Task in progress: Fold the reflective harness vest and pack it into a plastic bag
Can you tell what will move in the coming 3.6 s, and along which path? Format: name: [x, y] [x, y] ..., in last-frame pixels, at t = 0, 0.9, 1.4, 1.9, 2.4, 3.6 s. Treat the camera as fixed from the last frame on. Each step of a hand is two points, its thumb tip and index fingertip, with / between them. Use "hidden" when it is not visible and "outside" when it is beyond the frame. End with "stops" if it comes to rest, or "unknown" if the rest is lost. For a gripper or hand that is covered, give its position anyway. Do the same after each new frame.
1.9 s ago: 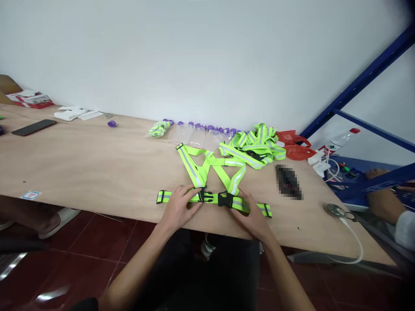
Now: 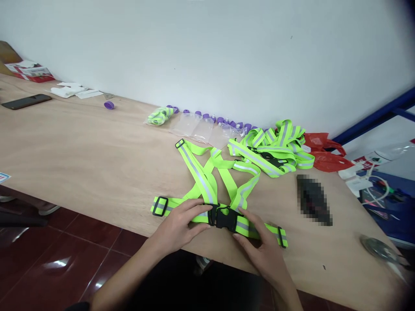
neon green reflective harness vest: [220, 196] [217, 196] [217, 195] [217, 203] [215, 205] [216, 207]
left hand: [208, 225]/[212, 209] [165, 212]/[175, 195] [157, 215]/[168, 197] [148, 222]/[161, 209] [157, 228]/[169, 208] [195, 245]/[218, 240]
right hand: [237, 228]/[237, 209] [280, 245]/[274, 222] [291, 246]/[285, 225] [291, 262]/[282, 240] [282, 261]/[272, 245] [253, 146]/[255, 146]

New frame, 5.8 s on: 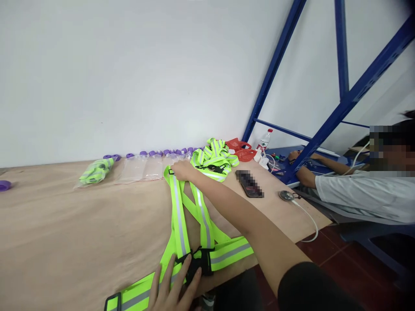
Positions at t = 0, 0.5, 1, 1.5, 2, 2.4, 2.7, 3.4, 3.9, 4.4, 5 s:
neon green reflective harness vest: [191, 229] [190, 232] [191, 236] [191, 236] [191, 235] [192, 234] [194, 232] [194, 228] [197, 226] [197, 226] [200, 227]
right hand: [177, 173]/[174, 172] [223, 193]/[221, 188] [251, 241]/[258, 243] [243, 238]/[243, 229] [243, 237]/[241, 223] [202, 286]/[192, 272] [190, 298]/[184, 273] [206, 305]/[194, 295] [233, 268]/[219, 259] [252, 239]/[255, 234] [250, 238]/[250, 233]

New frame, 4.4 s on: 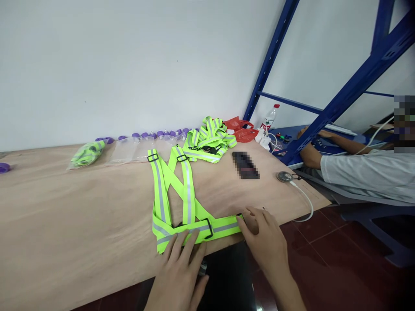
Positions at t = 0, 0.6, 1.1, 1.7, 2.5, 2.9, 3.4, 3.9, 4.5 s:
neon green reflective harness vest: [182, 206] [185, 206] [182, 203] [182, 203] [184, 199] stops
left hand: [201, 269]/[210, 242] [205, 254]/[215, 230] [222, 254]/[220, 223] [218, 253]/[218, 223] [222, 242]/[218, 216] [220, 247]/[214, 227] [183, 253]/[195, 238] [176, 241]/[181, 220] [181, 235]/[184, 224]
right hand: [238, 218]/[242, 214] [235, 217]/[236, 213] [235, 212]/[234, 202] [236, 208]/[236, 199] [215, 202]/[207, 191] [185, 225]/[182, 232] [184, 230]/[185, 233] [181, 232]/[180, 233] [208, 216]/[202, 215]

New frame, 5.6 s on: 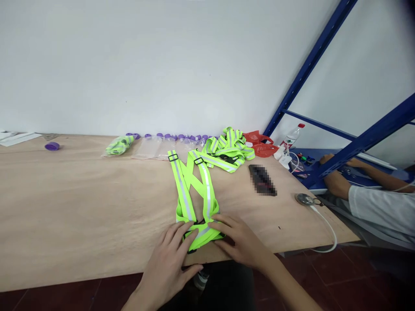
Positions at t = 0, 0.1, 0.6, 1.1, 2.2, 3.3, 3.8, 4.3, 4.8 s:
neon green reflective harness vest: [196, 206] [195, 206] [202, 209] [203, 209] [205, 210] [204, 207] [203, 207] [204, 207] [202, 215]
left hand: [197, 262]/[200, 231] [197, 260]/[200, 232] [194, 255]/[204, 241] [198, 272]/[198, 249] [192, 250]/[202, 241] [194, 224]/[200, 216] [192, 223]/[200, 217] [199, 278]/[200, 229] [197, 269]/[196, 244]
right hand: [218, 239]/[208, 226] [215, 243]/[205, 230] [219, 254]/[209, 241] [220, 257]/[211, 243] [223, 247]/[215, 236] [222, 226]/[218, 206] [223, 233]/[212, 219] [224, 232]/[212, 219] [220, 246]/[212, 227]

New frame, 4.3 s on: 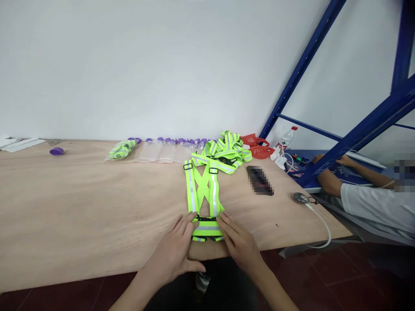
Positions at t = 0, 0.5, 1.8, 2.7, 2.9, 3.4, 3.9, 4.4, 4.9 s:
neon green reflective harness vest: [205, 206] [203, 214] [204, 214] [200, 211] [200, 210] [201, 219] [203, 227] [203, 227] [204, 220]
left hand: [202, 274]/[202, 227] [200, 265]/[199, 241] [204, 223]/[200, 231] [203, 254]/[202, 215] [200, 266]/[202, 215] [199, 257]/[202, 226] [202, 248]/[204, 236] [203, 256]/[202, 235] [203, 233]/[203, 227]
right hand: [224, 229]/[213, 217] [221, 242]/[214, 224] [221, 225]/[223, 235] [217, 212]/[217, 217] [218, 212]/[218, 217] [220, 227]/[221, 233] [224, 254]/[222, 236] [225, 254]/[223, 235] [222, 238]/[220, 229]

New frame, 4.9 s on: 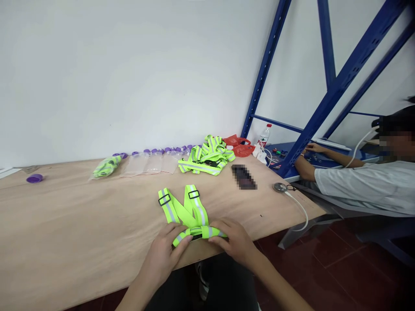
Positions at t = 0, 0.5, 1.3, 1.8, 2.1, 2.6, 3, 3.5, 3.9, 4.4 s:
left hand: [190, 235]/[191, 230] [177, 221]/[181, 213] [182, 219]/[183, 207] [181, 220]/[183, 219] [184, 237]/[184, 213] [180, 236]/[184, 216] [181, 227]/[183, 214] [181, 221]/[182, 215] [183, 216]/[185, 205] [183, 215]/[185, 204]
right hand: [209, 237]/[208, 229] [204, 221]/[203, 224] [200, 218]/[203, 213] [206, 220]/[202, 215] [207, 239]/[203, 216] [211, 235]/[202, 221] [211, 225]/[205, 224] [210, 215]/[215, 228] [204, 212]/[205, 215] [208, 211]/[206, 216]

